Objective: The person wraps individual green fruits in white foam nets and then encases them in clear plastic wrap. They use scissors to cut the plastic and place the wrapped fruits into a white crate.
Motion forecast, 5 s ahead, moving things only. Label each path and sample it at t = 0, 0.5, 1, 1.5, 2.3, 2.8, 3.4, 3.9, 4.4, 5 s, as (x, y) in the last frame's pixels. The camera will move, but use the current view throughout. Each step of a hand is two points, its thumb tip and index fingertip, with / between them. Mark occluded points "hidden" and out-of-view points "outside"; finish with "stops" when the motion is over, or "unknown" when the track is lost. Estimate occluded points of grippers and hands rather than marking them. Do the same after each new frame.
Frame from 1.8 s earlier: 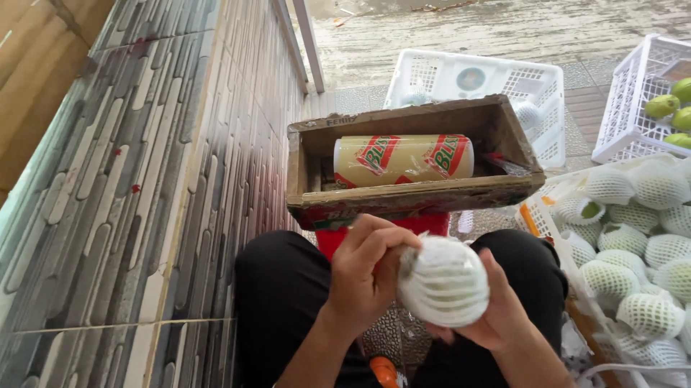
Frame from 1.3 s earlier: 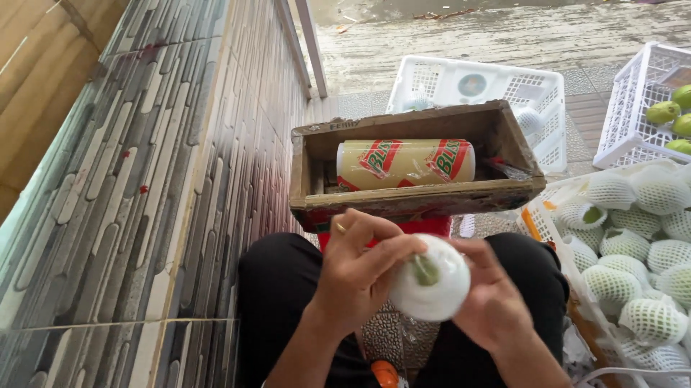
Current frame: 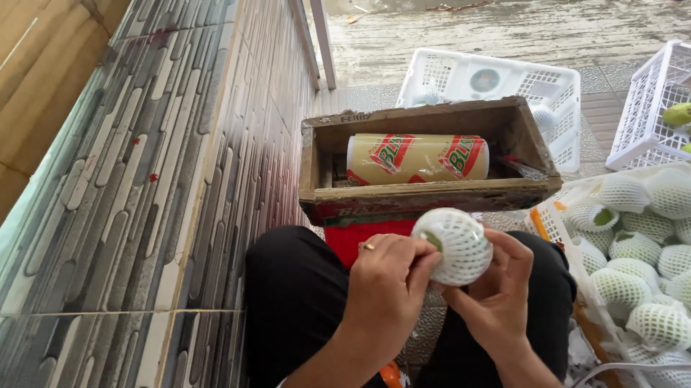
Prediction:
green fruit in white foam net: (451, 247) (471, 266) (446, 259) (471, 275) (464, 277) (463, 282) (449, 259) (453, 267) stops
left hand: (435, 257)/(429, 255) (440, 248)/(430, 226) (413, 247)/(449, 238) (451, 276)/(461, 232) (461, 288)/(460, 242) (460, 288)/(458, 244) (461, 274)/(459, 237) (463, 275)/(457, 238) (460, 281)/(459, 236) (462, 262)/(454, 238)
right hand: (437, 289)/(489, 237) (455, 308)/(520, 257) (649, 277)/(639, 270) (537, 326)/(535, 332) (522, 346)/(509, 353) (524, 387)/outside (474, 286)/(458, 300) (485, 259)/(482, 291) (476, 278)/(491, 307) (471, 280)/(493, 312)

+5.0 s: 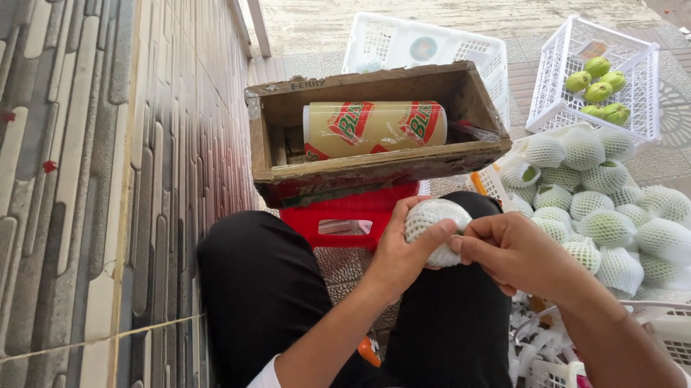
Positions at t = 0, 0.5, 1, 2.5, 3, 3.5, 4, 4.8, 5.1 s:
green fruit in white foam net: (436, 231) (436, 233) (411, 231) (399, 218) (395, 208) (412, 210) (421, 206) (418, 205) (412, 204)
left hand: (451, 226)/(433, 203) (450, 237)/(432, 199) (438, 218)/(424, 184) (418, 202)/(411, 173) (418, 193)/(410, 163) (404, 202)/(409, 172) (404, 186)/(404, 168) (408, 180)/(400, 166) (399, 178)/(395, 167)
right hand: (453, 242)/(476, 270) (459, 251)/(487, 274) (465, 245)/(462, 244) (477, 285)/(473, 292) (479, 283)/(475, 299) (533, 218)/(525, 246) (430, 183)/(450, 224) (435, 212)/(439, 238) (432, 216)/(438, 240)

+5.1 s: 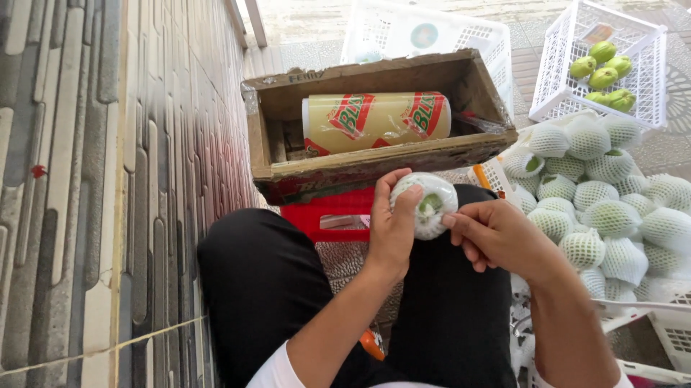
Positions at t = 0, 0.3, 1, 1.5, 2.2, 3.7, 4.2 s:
green fruit in white foam net: (424, 205) (429, 208) (461, 129) (411, 51) stops
green fruit in white foam net: (548, 226) (548, 226) (548, 226) (548, 226) (553, 226) (413, 116) (437, 100)
left hand: (418, 184)/(412, 171) (417, 189)/(422, 176) (513, 252)/(502, 208) (503, 254)/(494, 214) (515, 279)/(486, 226) (375, 101)/(404, 109) (430, 87)/(403, 85)
right hand: (451, 222)/(456, 246) (462, 233)/(467, 223) (496, 115)/(484, 125) (623, 210)/(655, 209) (552, 239)/(553, 210) (424, 157)/(427, 144) (452, 149)/(470, 52)

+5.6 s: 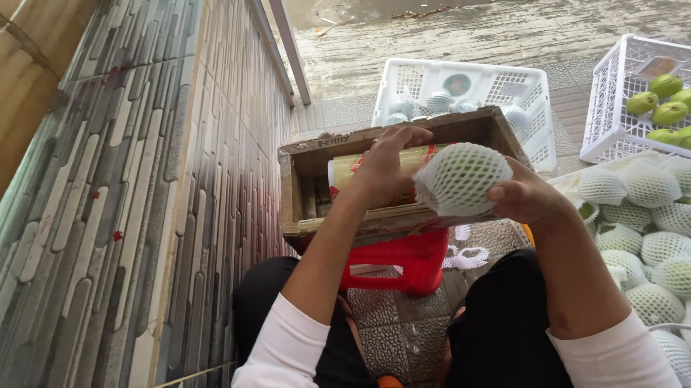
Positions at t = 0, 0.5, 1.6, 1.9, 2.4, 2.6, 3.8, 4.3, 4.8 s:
green fruit in white foam net: (464, 179) (476, 165) (464, 169) (416, 173) (420, 187) (411, 153) (403, 198) (420, 216) (416, 262)
roll of clear plastic wrap: (397, 172) (393, 176) (387, 178) (396, 187) stops
left hand: (429, 164)/(429, 139) (360, 159)/(367, 157) (421, 102)/(425, 105) (427, 68)/(435, 72) (458, 131)/(471, 123) (448, 183)/(453, 173) (398, 184)/(392, 175) (435, 264)/(402, 197) (418, 266)/(406, 236)
right hand: (482, 195)/(445, 165) (503, 176)/(472, 133) (482, 180)/(457, 142) (428, 170)/(415, 150) (425, 145)/(404, 156) (468, 140)/(424, 156) (460, 227)/(446, 193) (448, 206)/(421, 203) (484, 213)/(472, 198)

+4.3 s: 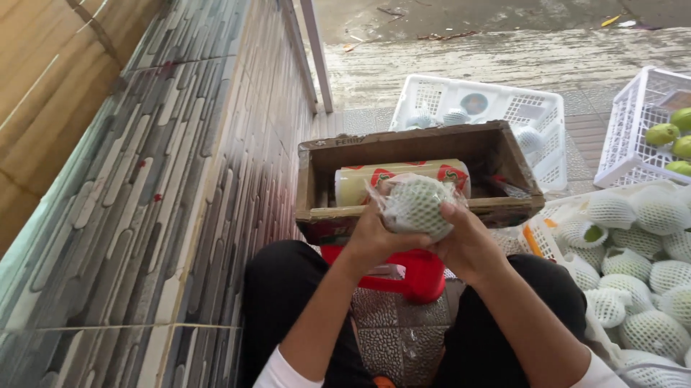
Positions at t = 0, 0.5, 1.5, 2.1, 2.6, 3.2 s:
green fruit in white foam net: (418, 208) (412, 252) (416, 263) (416, 261) (400, 255) (406, 263)
small knife: (509, 189) (507, 179) (504, 157) (377, 203) (460, 206) (507, 183)
left hand: (428, 252)/(403, 190) (412, 252)/(406, 230) (411, 263)/(403, 239) (412, 260)/(410, 240) (388, 254)/(385, 237) (396, 261)/(389, 248)
right hand: (443, 200)/(420, 198) (478, 212)/(468, 198) (515, 174)/(501, 163) (389, 210)/(374, 195) (490, 210)/(457, 202) (524, 191)/(497, 177)

